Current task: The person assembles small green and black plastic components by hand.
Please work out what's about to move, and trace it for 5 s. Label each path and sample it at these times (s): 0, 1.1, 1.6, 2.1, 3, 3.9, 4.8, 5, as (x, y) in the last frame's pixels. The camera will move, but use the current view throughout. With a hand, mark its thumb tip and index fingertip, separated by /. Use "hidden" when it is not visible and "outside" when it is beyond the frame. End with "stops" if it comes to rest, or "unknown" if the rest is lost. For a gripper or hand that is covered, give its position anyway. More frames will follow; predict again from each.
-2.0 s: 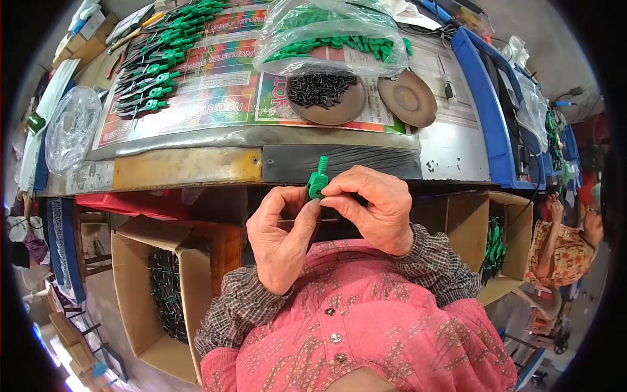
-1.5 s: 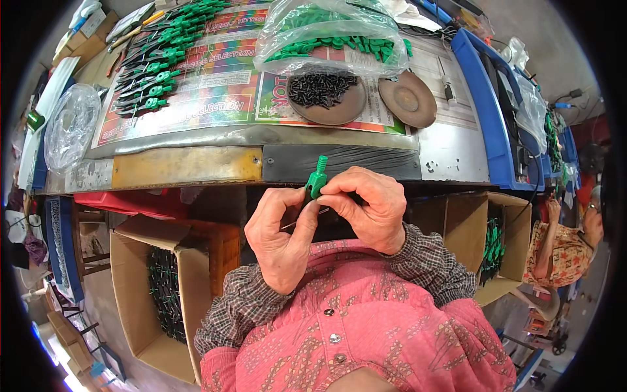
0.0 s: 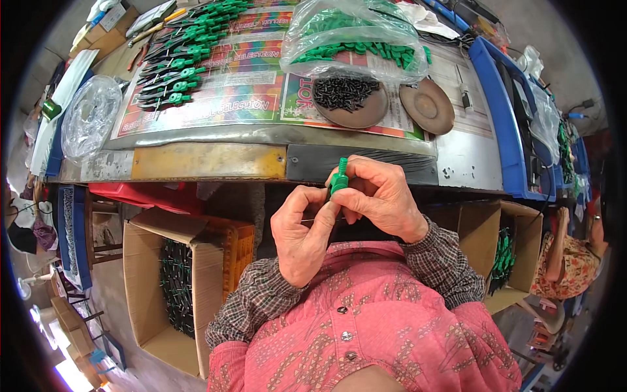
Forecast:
green and black plastic clip assembly: (338, 184) (344, 199) (346, 201) (343, 189) (290, 154) (189, 29) hidden hidden
left hand: (335, 204)/(330, 202) (340, 210)/(339, 208) (344, 212)/(340, 211) (340, 206)/(336, 207) (281, 178)/(271, 153) (182, 36)/(182, 25) (143, 200)/(140, 188) (149, 252)/(147, 247)
right hand: (337, 193)/(334, 186) (344, 182)/(337, 184) (345, 180)/(342, 192) (339, 198)/(336, 193) (331, 173)/(330, 159) (333, 175)/(331, 169) (345, 160)/(339, 155) (349, 152)/(342, 150)

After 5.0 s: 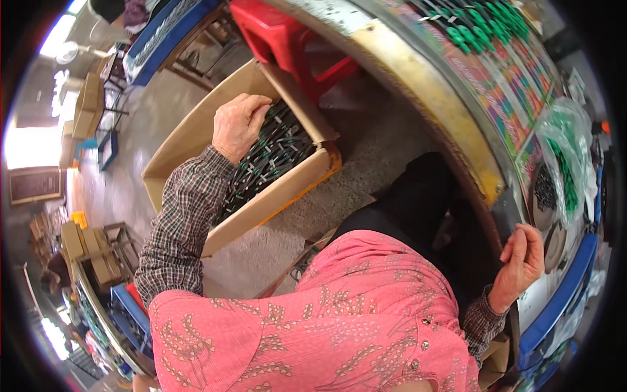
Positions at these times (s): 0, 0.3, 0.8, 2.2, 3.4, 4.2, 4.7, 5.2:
black plastic clip with metal cross pin: hidden hidden hidden (412, 159) (496, 258) (497, 257) (494, 255) (492, 254)
left hand: (264, 109)/(266, 102) (245, 145)/(246, 142) (245, 130)/(244, 124) (415, 139)/(420, 128) (506, 248)/(506, 243) (511, 248)/(504, 242) (507, 245)/(502, 241) (504, 245)/(499, 240)
right hand: (520, 232)/(519, 226) (523, 220)/(521, 214) (523, 213)/(523, 206) (495, 226)/(498, 222) (491, 273)/(508, 261) (560, 250)/(565, 246) (560, 252)/(564, 247) (559, 232)/(560, 231)

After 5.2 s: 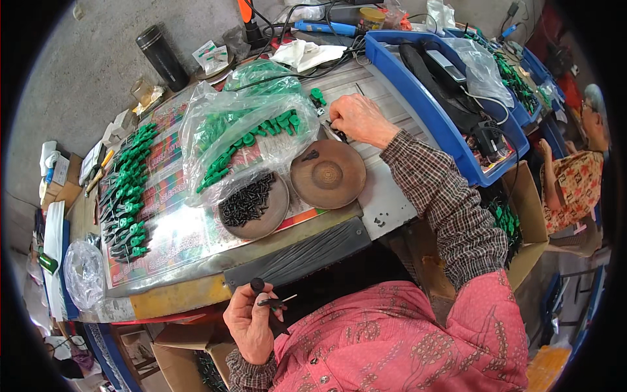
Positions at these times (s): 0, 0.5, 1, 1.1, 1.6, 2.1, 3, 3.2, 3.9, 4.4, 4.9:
black plastic clip with metal cross pin: (270, 306) (272, 304) (277, 306) (284, 303) (296, 305) (296, 299) (296, 302) (297, 302) (298, 303) (287, 304) (288, 306)
left hand: (262, 295)/(266, 288) (262, 292)/(266, 286) (271, 295)/(271, 284) (278, 293)/(277, 281) (293, 295)/(294, 284) (295, 301)/(294, 290) (301, 304)/(300, 294) (303, 303)/(301, 295) (297, 298)/(296, 299) (280, 296)/(285, 296) (276, 301)/(283, 294)
right hand: (338, 123)/(339, 121) (340, 119)/(340, 117) (340, 120)/(341, 116) (341, 121)/(336, 115) (309, 264)/(291, 253) (303, 283)/(294, 280) (290, 289)/(288, 287) (289, 287)/(291, 285) (286, 292)/(289, 286) (298, 315)/(294, 299) (293, 302)/(293, 297)

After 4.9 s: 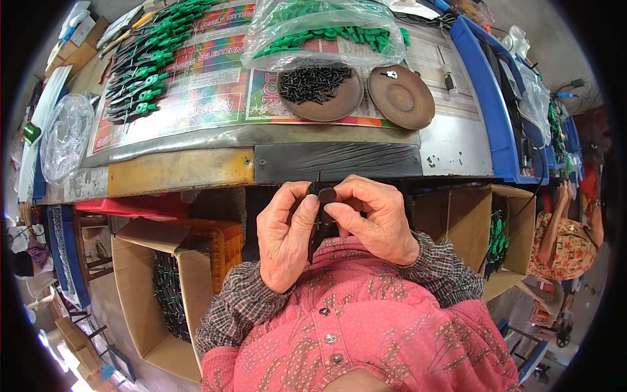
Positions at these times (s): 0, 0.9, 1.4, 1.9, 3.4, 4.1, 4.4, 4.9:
black plastic clip with metal cross pin: (322, 212) (319, 214) (321, 220) (329, 225) (318, 210) stops
green plastic threaded connector: hidden hidden hidden hidden hidden hidden (321, 23) (329, 125)
left hand: (314, 199)/(320, 195) (314, 203)/(319, 191) (318, 208)/(320, 200) (330, 214)/(322, 213) (313, 198)/(312, 199) stops
right hand: (330, 209)/(330, 203) (324, 205)/(322, 208) (334, 200)/(331, 193) (334, 190)/(327, 196) (329, 78)/(329, 73) (295, 47)/(292, 39) (318, 24)/(318, 21) (336, 107)/(333, 106)

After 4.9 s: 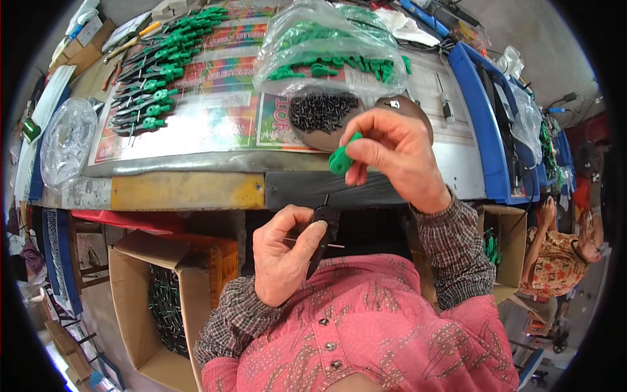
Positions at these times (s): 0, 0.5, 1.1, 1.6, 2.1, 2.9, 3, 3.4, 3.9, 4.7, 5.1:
black plastic clip with metal cross pin: (323, 236) (330, 248) (335, 239) (330, 240) (328, 255) (328, 257) (327, 257) (316, 248) (312, 247) (318, 249) (319, 250)
green plastic threaded connector: (342, 159) (347, 206) (352, 212) (345, 223) (342, 225) (336, 224) (335, 222) (321, 209) (314, 209) (320, 208) (322, 208)
left hand: (319, 223)/(322, 224) (328, 241)/(327, 240) (336, 242)/(332, 240) (333, 241)/(329, 235) (335, 245)/(333, 240) (333, 241)/(332, 238) (331, 241)/(331, 237) (318, 231)/(317, 227) (311, 228)/(310, 226) (318, 230)/(317, 227) (319, 231)/(318, 228)
right hand: (350, 143)/(346, 141) (360, 194)/(350, 193) (363, 199)/(354, 199) (352, 215)/(348, 211) (344, 212)/(340, 210) (338, 214)/(338, 213) (341, 215)/(338, 210) (347, 155)/(350, 126) (337, 156)/(342, 131) (330, 231)/(332, 220) (328, 232)/(331, 219)

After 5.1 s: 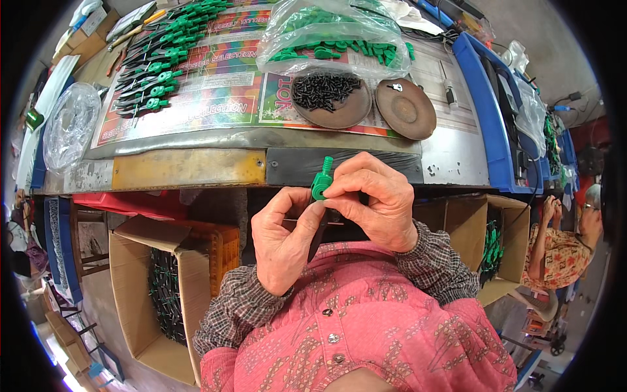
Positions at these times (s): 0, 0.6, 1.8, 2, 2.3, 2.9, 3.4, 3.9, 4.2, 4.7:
black plastic clip with metal cross pin: (319, 226) (311, 209) (316, 219) (307, 217) (255, 182) (140, 64) hidden hidden hidden hidden
green plastic threaded connector: (322, 183) (315, 181) (328, 185) (332, 188) (279, 157) (158, 54) (161, 53) hidden hidden hidden
left hand: (320, 207)/(319, 204) (314, 204)/(309, 198) (326, 208)/(322, 199) (326, 214)/(311, 189) (260, 184)/(251, 158) (150, 69)/(148, 54) (144, 68)/(146, 52) (118, 203)/(115, 193) (134, 264)/(132, 260) (169, 263)/(165, 261)
right hand: (328, 206)/(332, 192) (321, 198)/(327, 190) (324, 188)/(322, 181) (327, 181)/(326, 177) (320, 168)/(316, 159) (317, 175)/(314, 170) (319, 177)/(315, 170) (332, 158)/(326, 156) (313, 153)/(308, 152) (305, 141)/(304, 137)

